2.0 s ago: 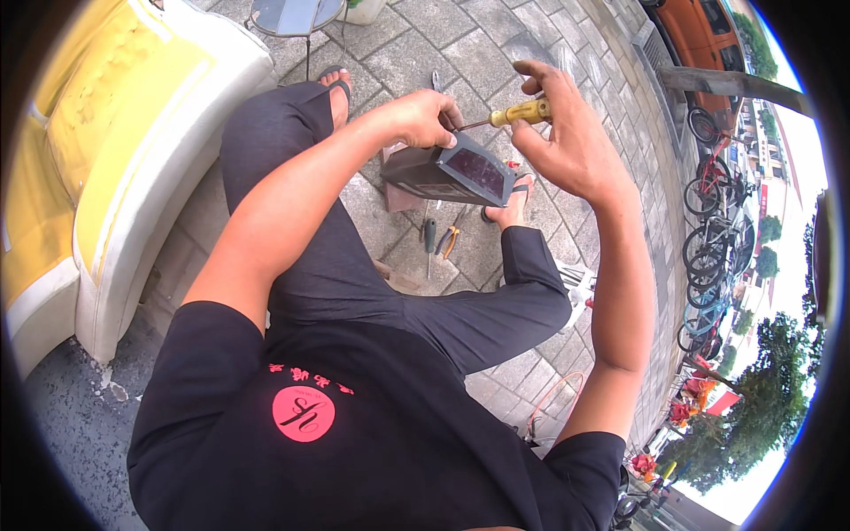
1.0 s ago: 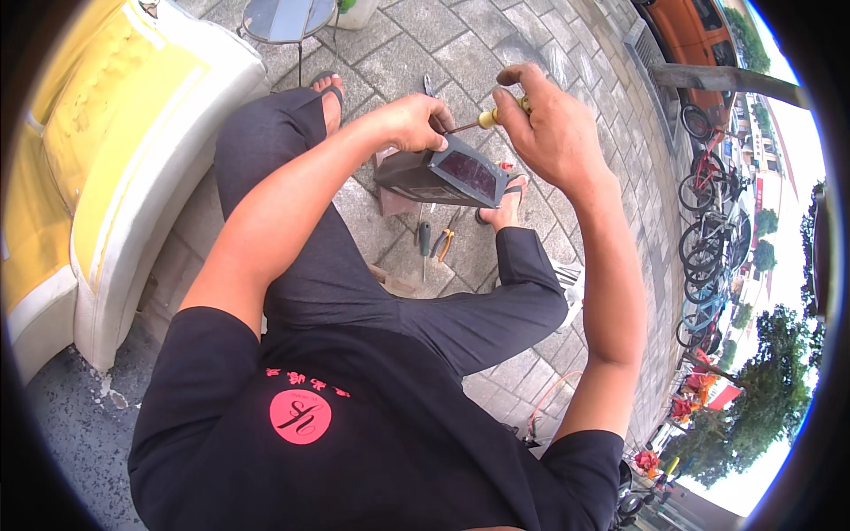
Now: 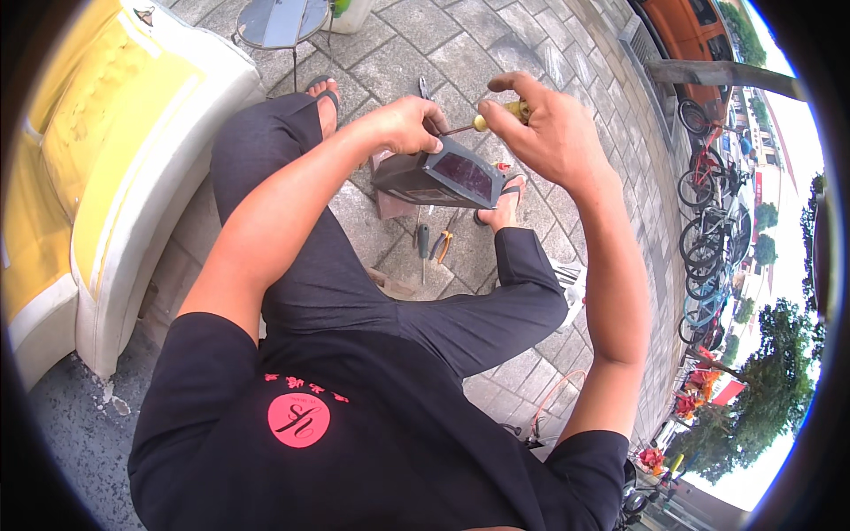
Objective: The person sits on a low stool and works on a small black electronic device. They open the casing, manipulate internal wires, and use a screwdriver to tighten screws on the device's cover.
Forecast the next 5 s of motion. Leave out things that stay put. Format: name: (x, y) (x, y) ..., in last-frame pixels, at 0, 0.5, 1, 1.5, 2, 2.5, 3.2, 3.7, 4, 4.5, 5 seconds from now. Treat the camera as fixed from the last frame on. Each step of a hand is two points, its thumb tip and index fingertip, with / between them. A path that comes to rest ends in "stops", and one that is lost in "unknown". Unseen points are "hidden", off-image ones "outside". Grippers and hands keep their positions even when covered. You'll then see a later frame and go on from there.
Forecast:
yellow-handled screwdriver: (487, 121) (491, 114) (394, 64) (492, 59) (511, 124) (506, 126) (506, 124) (489, 126) stops
black electronic device: (440, 177) (437, 179) (424, 183) (437, 182) stops
right hand: (496, 118)/(505, 92) (492, 107)/(501, 65) (389, 65)/(407, 56) (468, 55)/(491, 54) (533, 106)/(544, 107) (525, 109)/(536, 108) (524, 106)/(534, 106) (497, 115)/(508, 98) (494, 114)/(506, 96) (494, 113)/(502, 80) (494, 109)/(503, 79)

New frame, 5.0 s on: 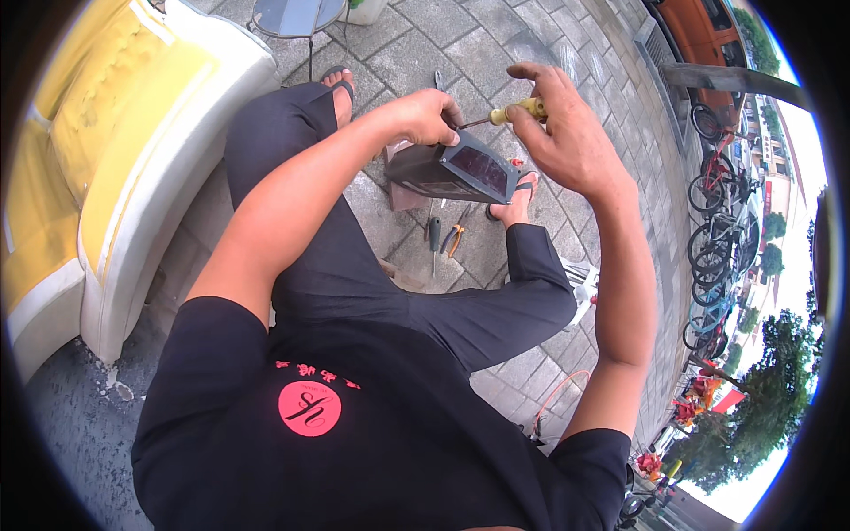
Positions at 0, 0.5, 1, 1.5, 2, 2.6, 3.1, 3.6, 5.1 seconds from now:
yellow-handled screwdriver: (506, 114) (501, 115) (499, 117) (506, 114) (505, 112) (510, 142) (506, 151) (496, 153) (483, 150)
left hand: (455, 142)/(455, 129) (455, 142)/(454, 128) (453, 143)/(453, 128) (453, 142)/(454, 127) (454, 141)/(453, 128) (438, 164)/(441, 143) (444, 166)/(440, 151) (443, 165)/(439, 153) (435, 165)/(434, 148)
right hand: (512, 104)/(520, 74) (511, 98)/(520, 72) (511, 104)/(518, 77) (515, 103)/(516, 75) (514, 108)/(517, 93) (527, 144)/(534, 125) (523, 155)/(530, 134) (514, 159)/(514, 133) (493, 136)/(505, 117)

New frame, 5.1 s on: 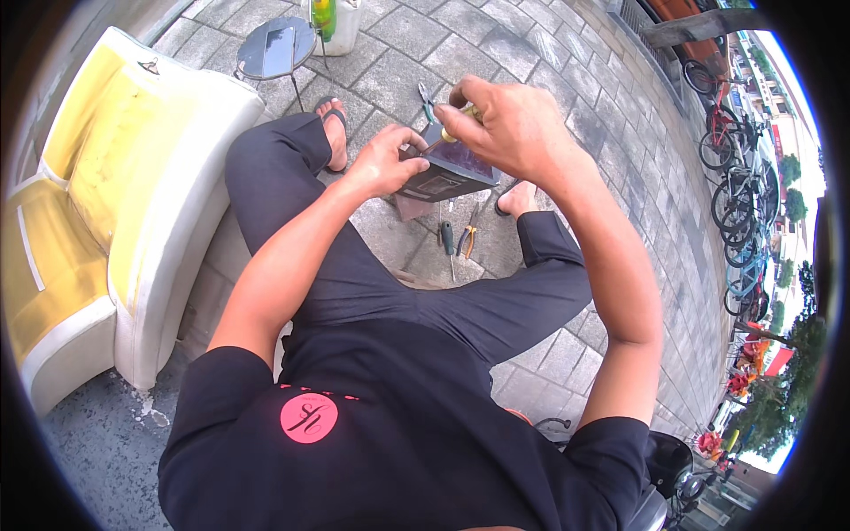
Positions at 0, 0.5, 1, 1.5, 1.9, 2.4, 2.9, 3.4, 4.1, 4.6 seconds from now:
yellow-handled screwdriver: (450, 133) (459, 119) (456, 120) hidden hidden hidden hidden (451, 114) (445, 117) hidden
right hand: (454, 117)/(465, 98) (453, 120)/(452, 91) (450, 111)/(446, 86) (440, 116)/(439, 84) (439, 117)/(443, 90) (434, 128)/(436, 93) (437, 123)/(442, 92) (440, 113)/(448, 82) (428, 128)/(446, 95) (442, 121)/(432, 85)

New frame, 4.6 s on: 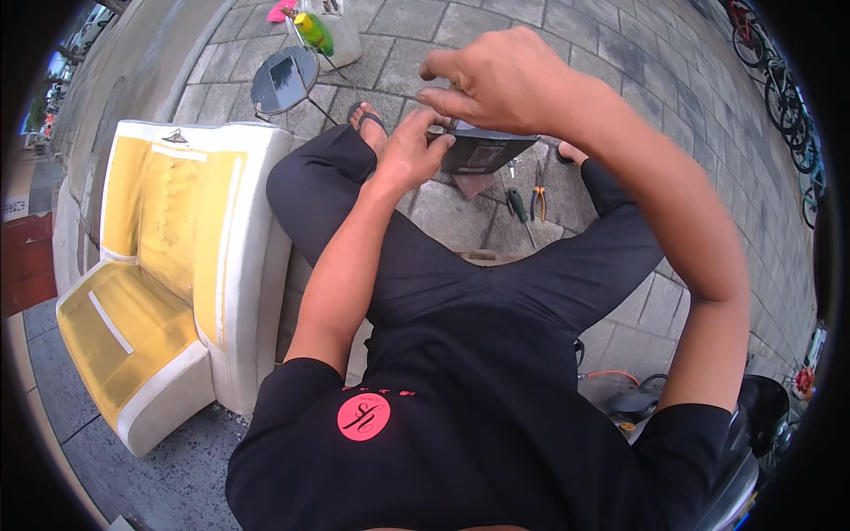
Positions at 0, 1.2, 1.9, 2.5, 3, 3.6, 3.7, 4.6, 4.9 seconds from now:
left hand: (451, 140)/(445, 126) (449, 140)/(443, 122) (447, 136)/(444, 121) (452, 144)/(445, 126) (458, 136)/(447, 125) (457, 132)/(452, 121) (475, 130)/(470, 117) (448, 136)/(443, 123) (445, 136)/(443, 120)
right hand: (449, 94)/(427, 62) (444, 108)/(431, 73) (443, 102)/(442, 71) (451, 120)/(435, 89) (440, 98)/(440, 64) (448, 95)/(450, 70) (455, 92)/(448, 62) (433, 108)/(431, 77) (430, 103)/(418, 64)

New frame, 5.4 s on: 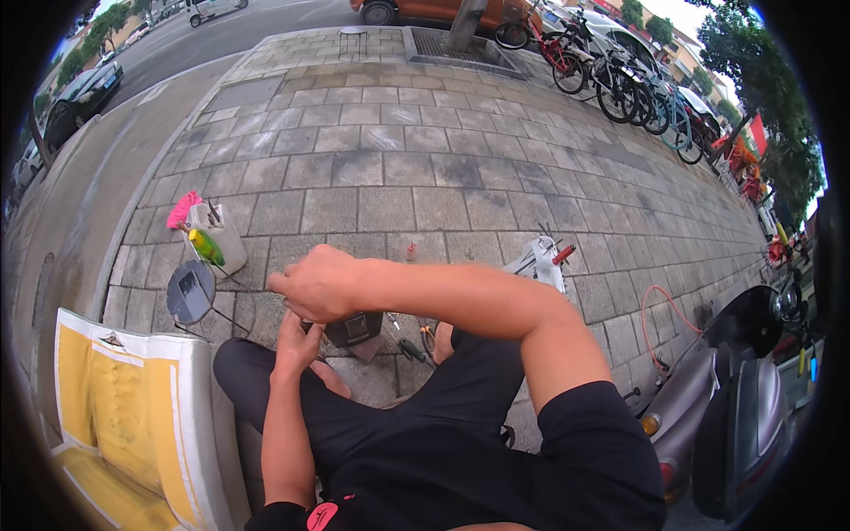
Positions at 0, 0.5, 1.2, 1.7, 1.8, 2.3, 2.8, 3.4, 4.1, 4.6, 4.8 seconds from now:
yellow-handled screwdriver: hidden hidden (301, 281) (303, 286) (308, 291) (331, 260) (408, 256) (409, 259) (381, 257) hidden hidden
black electronic device: (353, 327) (353, 325) (353, 319) (354, 320) (354, 317) (355, 308) (340, 308) stops
left hand: (322, 324)/(316, 312) (323, 324)/(315, 310) (329, 321)/(323, 307) (330, 321)/(320, 308) (330, 321)/(321, 308) (331, 320)/(318, 302) (387, 300)/(381, 289) (388, 297)/(382, 288) (378, 300)/(371, 292) stops
right hand: (293, 315)/(285, 285) (295, 306)/(295, 280) (304, 292)/(293, 270) (305, 294)/(299, 272) (308, 295)/(307, 276) (333, 256)/(337, 233) (414, 252)/(418, 235) (415, 254)/(416, 240) (384, 267)/(369, 248) (367, 269)/(370, 249) (370, 272)/(375, 251)

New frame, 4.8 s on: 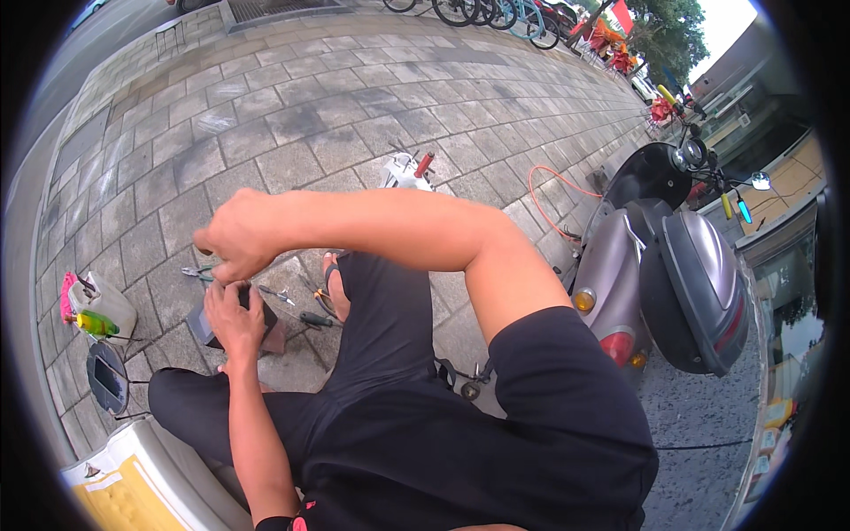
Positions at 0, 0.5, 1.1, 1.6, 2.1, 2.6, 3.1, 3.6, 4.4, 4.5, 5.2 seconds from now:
right hand: (221, 273)/(219, 248) (220, 273)/(214, 250) (233, 266)/(223, 246) (244, 254)/(236, 235) (236, 263)/(230, 244) (238, 263)/(221, 245) (221, 277)/(204, 251) (226, 276)/(216, 249) (227, 273)/(212, 251) (228, 264)/(224, 242) (232, 254)/(222, 229)

